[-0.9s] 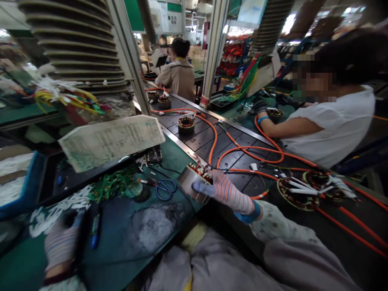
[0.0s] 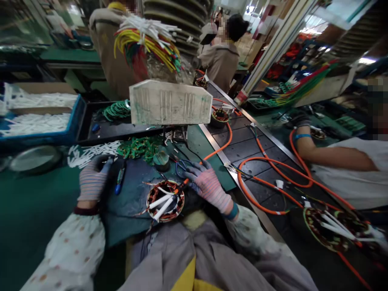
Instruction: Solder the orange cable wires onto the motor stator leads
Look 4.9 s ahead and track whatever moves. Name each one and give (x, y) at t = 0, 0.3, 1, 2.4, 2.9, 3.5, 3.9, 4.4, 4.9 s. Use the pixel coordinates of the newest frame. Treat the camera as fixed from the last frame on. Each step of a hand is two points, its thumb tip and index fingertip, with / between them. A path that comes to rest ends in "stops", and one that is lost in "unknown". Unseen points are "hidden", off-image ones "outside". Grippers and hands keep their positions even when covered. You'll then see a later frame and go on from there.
left hand: (113, 162)/(112, 161) (142, 179)/(142, 176) (169, 199)/(161, 193) (145, 171)/(147, 170) (135, 172)/(138, 172) (139, 144)/(140, 142) (136, 145)/(135, 145) (130, 149)/(137, 146) unknown
right hand: (190, 189)/(184, 182) (189, 180)/(185, 175) (193, 237)/(193, 251) (161, 179)/(166, 182) (166, 190)/(163, 189) (167, 180)/(165, 180) (166, 179)/(161, 182) (165, 178)/(158, 177) (167, 180)/(163, 181)

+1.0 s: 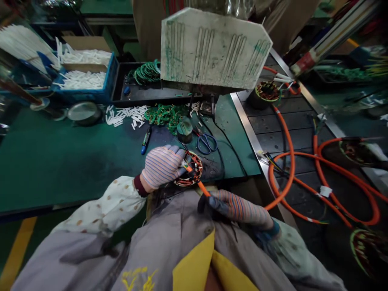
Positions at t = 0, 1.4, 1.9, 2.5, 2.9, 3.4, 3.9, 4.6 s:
motor stator with orange cable: (187, 169) (184, 168) stops
left hand: (185, 165)/(178, 158) (166, 131)/(168, 131) (156, 132)/(159, 133) (161, 107)/(163, 105) (159, 108)/(158, 108) (153, 110)/(159, 108) unknown
right hand: (205, 201)/(202, 212) (181, 142)/(185, 148) (184, 155)/(181, 154) (187, 145)/(184, 146) (185, 144)/(180, 147) (185, 143)/(178, 142) (186, 146)/(182, 147) (182, 136)/(181, 141)

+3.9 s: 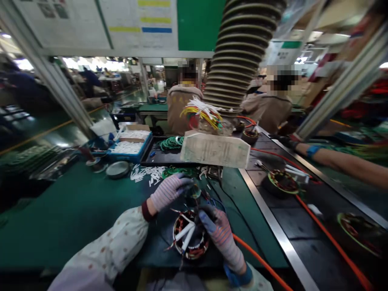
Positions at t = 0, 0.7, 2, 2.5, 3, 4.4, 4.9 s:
motor stator with orange cable: (192, 235) (191, 235) (194, 230) (194, 231) (195, 231) (190, 220) (191, 221)
black soldering iron: (214, 187) (214, 187) (214, 187) (214, 187) (214, 187) (227, 191) (212, 198)
short white insulating sleeve: hidden hidden (194, 189) (197, 191) (200, 193) (196, 206) (196, 206)
right hand: (197, 211)/(193, 212) (194, 202)/(193, 204) (197, 197)/(196, 200) (200, 200)/(200, 204) (201, 202)/(199, 206) (215, 184)/(211, 183) (205, 198)/(200, 189)

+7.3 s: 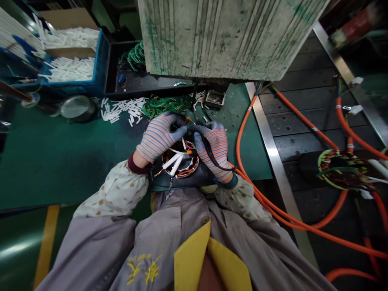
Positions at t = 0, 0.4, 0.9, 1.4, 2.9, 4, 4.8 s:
black soldering iron: (199, 132) (207, 150) (208, 150) (209, 148) (208, 146) (202, 117) (209, 139)
right hand: (197, 135)/(192, 129) (204, 157)/(199, 154) (205, 155)/(199, 153) (209, 153)/(203, 151) (205, 147)/(198, 144) (200, 116)/(195, 116) (202, 141)/(197, 139)

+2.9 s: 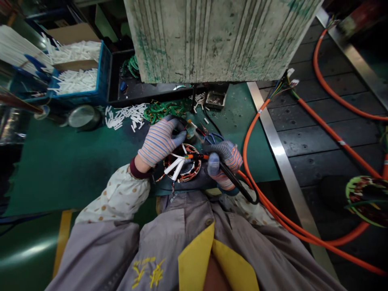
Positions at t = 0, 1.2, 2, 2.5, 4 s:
black soldering iron: (210, 149) (203, 119) (211, 141) (209, 133) (212, 149)
right hand: (206, 151)/(199, 148) (201, 118)/(196, 118) (204, 144)/(198, 142) (204, 141)/(199, 127) (209, 151)/(211, 151)

